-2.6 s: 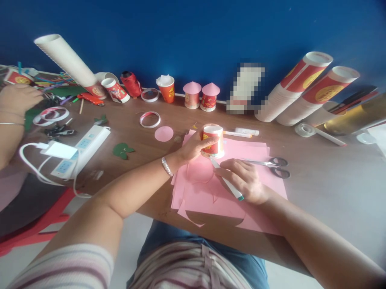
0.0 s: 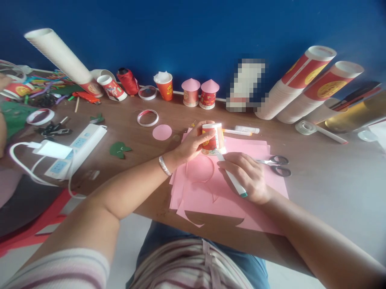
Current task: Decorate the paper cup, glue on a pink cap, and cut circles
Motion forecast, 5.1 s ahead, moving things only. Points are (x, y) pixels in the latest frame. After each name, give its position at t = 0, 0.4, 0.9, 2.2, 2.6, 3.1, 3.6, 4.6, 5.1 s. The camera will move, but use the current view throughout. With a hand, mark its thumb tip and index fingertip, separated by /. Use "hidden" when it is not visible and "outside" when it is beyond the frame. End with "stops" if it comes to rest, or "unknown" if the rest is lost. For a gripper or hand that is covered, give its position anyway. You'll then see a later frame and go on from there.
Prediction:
left hand: (216, 130)/(214, 125) (217, 131)/(214, 126) (222, 137)/(215, 129) (216, 131)/(215, 124) (216, 128)/(222, 126) (217, 130)/(220, 132) (217, 131)/(218, 134) (218, 134)/(220, 132) (219, 134)/(220, 133)

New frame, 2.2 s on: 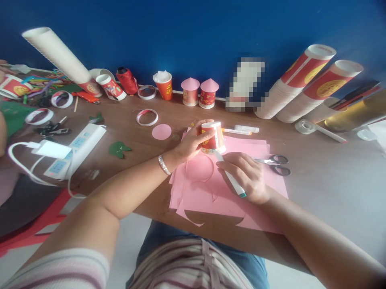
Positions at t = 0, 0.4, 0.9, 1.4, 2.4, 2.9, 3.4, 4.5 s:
left hand: (215, 130)/(214, 124) (215, 127)/(221, 126) (216, 130)/(219, 131) (216, 130)/(218, 133) (218, 133)/(219, 132) (219, 134)/(220, 132) (217, 132)/(219, 133) (218, 134)/(218, 129)

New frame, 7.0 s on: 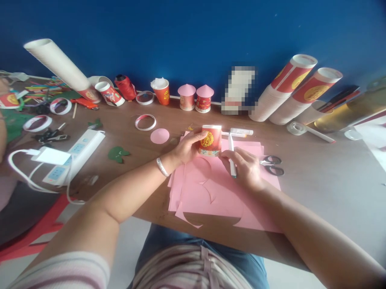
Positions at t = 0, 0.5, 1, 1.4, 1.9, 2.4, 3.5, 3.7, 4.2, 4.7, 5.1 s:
red paper cup with gold emblem and trimmed rim: (210, 140) (212, 140) (212, 137) (210, 137) (219, 150) (222, 163) stops
white marker with green end: (232, 155) (230, 157) (231, 154) (237, 148) (245, 136) (238, 138) (230, 141) (226, 143) (225, 145) (223, 145) (237, 154)
left hand: (208, 131)/(215, 132) (209, 131)/(219, 132) (213, 141)/(215, 131) (210, 140)/(216, 132) (222, 161)/(224, 139) (210, 153)/(218, 141) (217, 138)/(213, 136) (218, 140)/(215, 138) (218, 147)/(217, 146) (218, 147)/(219, 146) (200, 137)/(210, 135)
right hand: (225, 156)/(220, 158) (225, 157)/(220, 159) (227, 156)/(220, 155) (230, 150)/(225, 146) (235, 147)/(231, 134) (233, 143)/(230, 142) (231, 146)/(224, 137) (229, 148)/(223, 139) (229, 151)/(223, 152) (227, 149)/(223, 147) (227, 147)/(222, 146)

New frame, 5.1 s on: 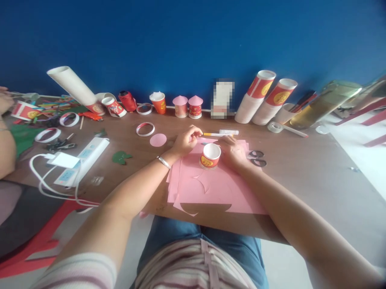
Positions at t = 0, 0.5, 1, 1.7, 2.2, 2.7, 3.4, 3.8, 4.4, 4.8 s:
white translucent glue tube: (229, 132) (229, 132) (214, 131) (225, 127) (219, 127) (207, 136) (207, 133) (207, 132) (208, 133) (216, 127)
left hand: (193, 139)/(201, 136) (193, 138)/(198, 135) (204, 137)/(205, 126) (204, 140)/(205, 136) (200, 151)/(205, 145) (207, 141)/(207, 136) (206, 138)/(206, 133) (208, 137)/(206, 132) (208, 137)/(207, 132) (205, 136)/(204, 123)
right hand: (217, 146)/(213, 146) (232, 129)/(230, 131) (221, 133)/(217, 129) (230, 125)/(227, 128) (226, 128)/(224, 129) (213, 137)/(214, 135) (215, 133)/(215, 135) (215, 133)/(215, 133) (215, 133)/(216, 133) (223, 126)/(223, 131)

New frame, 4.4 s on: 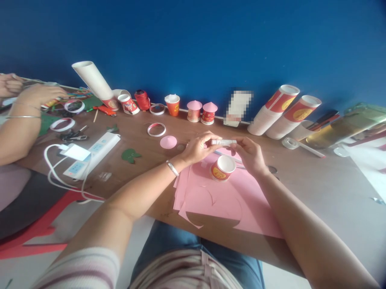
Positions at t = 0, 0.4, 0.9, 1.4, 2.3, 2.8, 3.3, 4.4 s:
white translucent glue tube: (224, 142) (233, 137) (243, 138) (244, 138) (245, 139) (238, 138) (238, 140) (250, 155)
left hand: (221, 145)/(220, 140) (219, 144)/(219, 131) (200, 161)/(204, 161) (205, 148)/(207, 154) (207, 151)/(211, 154) (234, 148)/(232, 137) (231, 143)/(231, 135) (230, 178)/(229, 160)
right hand: (231, 142)/(229, 142) (241, 137)/(238, 141) (250, 134)/(249, 140) (254, 132)/(251, 143) (253, 133)/(250, 143) (248, 136)/(242, 140) (245, 138)/(240, 137) (249, 155)/(248, 154)

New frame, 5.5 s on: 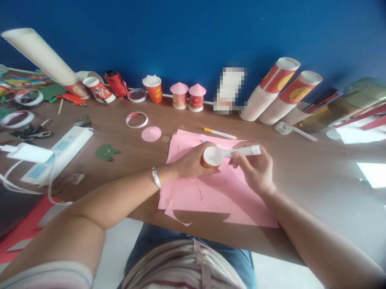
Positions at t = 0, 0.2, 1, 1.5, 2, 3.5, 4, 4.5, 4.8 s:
white translucent glue tube: (245, 151) (243, 155) (245, 158) (241, 163) (237, 169) (230, 177) (235, 175) (238, 171) (241, 166)
left hand: (219, 172)/(217, 153) (218, 172)/(217, 152) (218, 170)/(214, 153) (217, 170)/(213, 153) (217, 171)/(213, 153) (221, 171)/(211, 154) (215, 171)/(219, 145) (217, 172)/(217, 148) (216, 169)/(217, 153)
right hand: (232, 151)/(234, 151) (229, 156)/(233, 154) (230, 156)/(235, 154) (228, 159)/(233, 158) (225, 164)/(228, 165) (219, 169)/(220, 170) (223, 171)/(224, 171) (224, 167)/(227, 168) (227, 162)/(231, 161)

